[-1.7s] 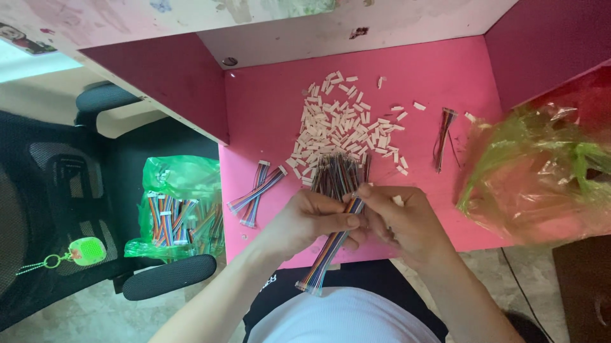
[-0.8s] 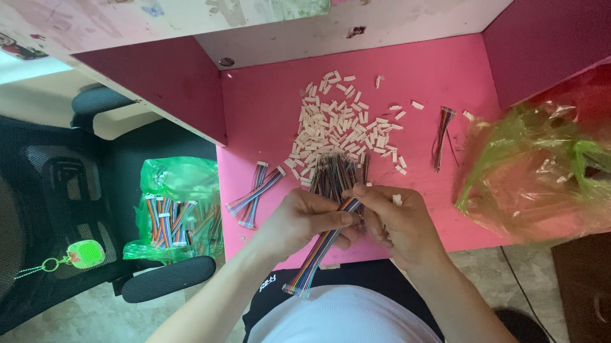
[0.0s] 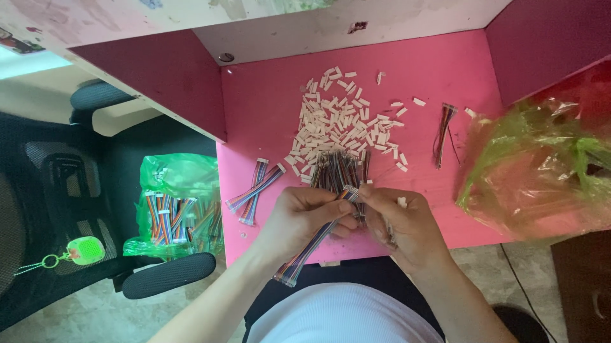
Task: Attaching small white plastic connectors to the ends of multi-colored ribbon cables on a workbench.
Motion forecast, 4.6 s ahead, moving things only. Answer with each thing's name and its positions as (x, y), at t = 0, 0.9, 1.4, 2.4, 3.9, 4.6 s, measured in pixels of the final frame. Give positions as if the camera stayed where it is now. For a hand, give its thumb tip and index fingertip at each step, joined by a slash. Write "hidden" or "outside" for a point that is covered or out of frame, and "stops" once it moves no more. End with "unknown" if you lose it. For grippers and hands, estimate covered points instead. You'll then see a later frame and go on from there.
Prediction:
multi-colored ribbon cable: (318, 237) (313, 251) (312, 252) (296, 243) (296, 237) (299, 227)
handful of small white connectors: (393, 217) (386, 227) (385, 233) (391, 233) (381, 217) (379, 212)
left hand: (344, 204)/(351, 211) (343, 224)/(351, 231) (344, 235)/(351, 239) (338, 235)/(339, 245) (340, 225)/(338, 236) (338, 225)/(332, 234)
right hand: (371, 187)/(371, 216) (381, 206)/(368, 203) (363, 222)/(350, 217) (367, 226)/(357, 219) (353, 222)/(350, 218) (355, 215)/(351, 210)

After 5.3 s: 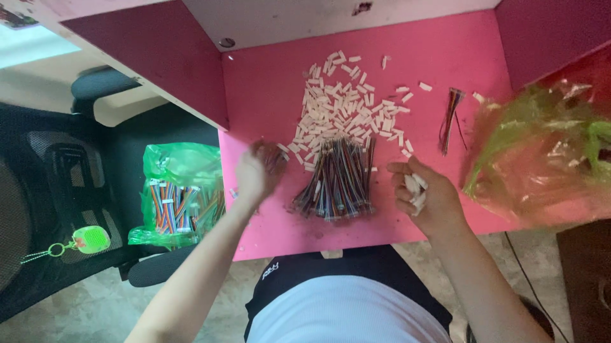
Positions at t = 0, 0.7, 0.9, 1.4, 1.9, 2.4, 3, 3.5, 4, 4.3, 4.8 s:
multi-colored ribbon cable: hidden hidden (362, 175) (359, 168) (339, 187) (331, 228) (330, 229) (321, 231) (324, 228) (320, 229) (318, 235)
handful of small white connectors: (416, 191) (384, 224) (391, 222) (389, 224) (394, 219) (401, 213) (397, 217) (395, 224) (393, 224) (389, 227) (385, 213)
left hand: (285, 163)/(280, 155) (347, 218)/(363, 192) (353, 220)/(369, 191) (363, 200)/(368, 206) (330, 138)/(347, 138) (359, 195)/(367, 198) (362, 195)/(370, 198) (354, 193)/(362, 202) (354, 194)/(364, 199) (354, 195)/(362, 202) (349, 211)/(359, 215)
right hand: (417, 155)/(393, 167) (368, 193)/(361, 217) (381, 189)/(371, 216) (363, 216)/(360, 228) (345, 232)/(363, 247) (377, 174)/(382, 199) (374, 175)/(361, 186) (375, 176)/(364, 191) (376, 176)/(372, 199) (373, 178)/(355, 189) (370, 194)/(350, 177)

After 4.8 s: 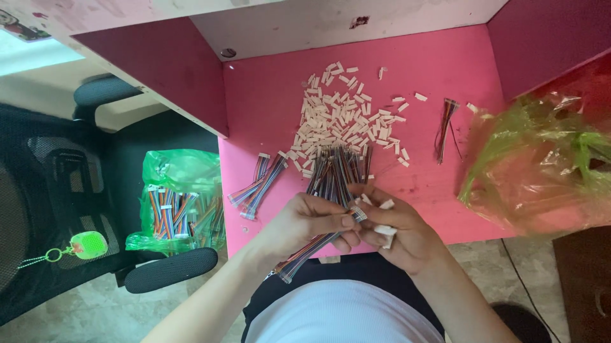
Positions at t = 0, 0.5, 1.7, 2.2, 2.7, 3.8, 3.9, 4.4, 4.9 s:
multi-colored ribbon cable: (318, 244) (310, 243) (301, 235) (308, 239) (304, 233) (289, 234) (262, 199) (258, 194) (258, 194)
handful of small white connectors: (384, 223) (390, 222) (397, 207) (385, 208) (373, 217) (375, 244) (382, 237) (399, 217) (390, 233)
left hand: (348, 221)/(359, 225) (346, 226)/(352, 234) (344, 224)/(343, 231) (347, 223)/(345, 231) (340, 224)/(334, 236) (318, 236)/(315, 231) (291, 194)/(296, 186) (326, 222)/(314, 219) (352, 220)/(354, 210)
right hand: (369, 205)/(350, 187) (364, 219)/(351, 213) (364, 216)/(355, 210) (359, 216)/(356, 209) (351, 221)/(348, 212) (357, 223)/(342, 219) (366, 213)/(357, 214) (389, 195)/(376, 186) (375, 208)/(382, 226)

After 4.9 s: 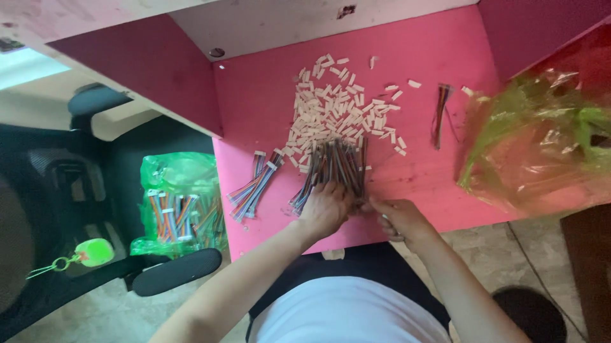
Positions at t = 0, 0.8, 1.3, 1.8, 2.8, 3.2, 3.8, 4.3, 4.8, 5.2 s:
multi-colored ribbon cable: hidden (344, 178) (343, 170) (324, 206) (314, 226) (314, 234) (312, 240) (298, 235) stops
handful of small white connectors: (390, 225) (380, 225) (377, 219) (396, 210) (385, 204) (378, 225) (379, 207) (390, 215) (390, 216) (391, 222)
left hand: (350, 213)/(351, 204) (347, 205)/(339, 185) (337, 199)/(348, 199) (324, 153)/(337, 148) (338, 193)/(348, 201) (345, 209)/(355, 214) (349, 226)/(353, 234) (338, 223)/(340, 233) (338, 225)/(337, 233) (338, 231)/(339, 240)
right hand: (373, 200)/(380, 218) (358, 200)/(359, 208) (352, 214)/(356, 222) (356, 222)/(350, 222) (391, 177)/(351, 170) (358, 192)/(350, 195) (359, 212)/(342, 199) (364, 214)/(351, 207) (364, 215)/(352, 208) (367, 221)/(353, 213)

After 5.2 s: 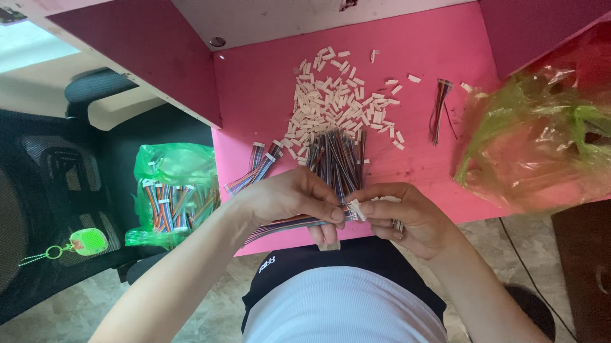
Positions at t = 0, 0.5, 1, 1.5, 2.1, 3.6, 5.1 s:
multi-colored ribbon cable: (296, 222) (296, 222) (297, 216) (290, 216) (303, 217) (277, 188) (254, 171)
handful of small white connectors: (391, 210) (391, 208) (383, 202) (374, 202) (376, 197) (373, 186) (372, 228)
left hand: (340, 216)/(339, 226) (341, 215)/(338, 224) (340, 212)/(336, 221) (334, 209)/(334, 223) (342, 204)/(337, 217) (301, 184)/(312, 183) (347, 199)/(356, 199)
right hand: (368, 209)/(354, 201) (367, 203)/(355, 197) (358, 209)/(350, 199) (350, 206)/(347, 200) (356, 201)/(352, 196) (349, 195)/(347, 191) (354, 212)/(352, 219)

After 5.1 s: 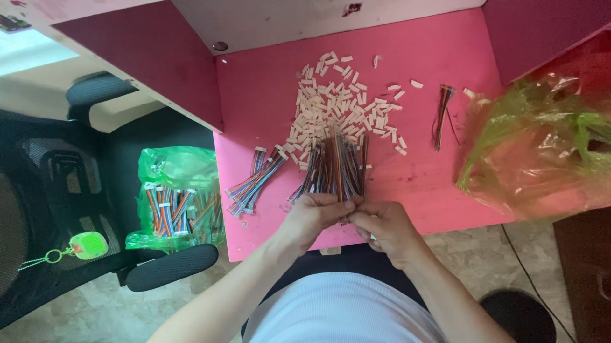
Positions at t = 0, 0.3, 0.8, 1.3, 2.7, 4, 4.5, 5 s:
multi-colored ribbon cable: (339, 175) (330, 182) (327, 224) (321, 225) (313, 230) (296, 216) stops
handful of small white connectors: (372, 233) (374, 233) (395, 209) (391, 207) (383, 212) (385, 213) (387, 215) (388, 193)
left hand: (348, 204)/(356, 204) (317, 144)/(333, 143) (358, 198)/(361, 204) (355, 197)/(358, 206) (345, 202)/(354, 206) (340, 208)/(339, 217) (342, 206)/(338, 216) (343, 201)/(338, 210)
right hand: (354, 217)/(352, 223) (351, 224)/(349, 232) (374, 170)/(372, 200) (369, 170)/(358, 191) (368, 185)/(357, 183) (369, 199)/(351, 192) (368, 198)/(351, 190) (356, 197)/(347, 188)

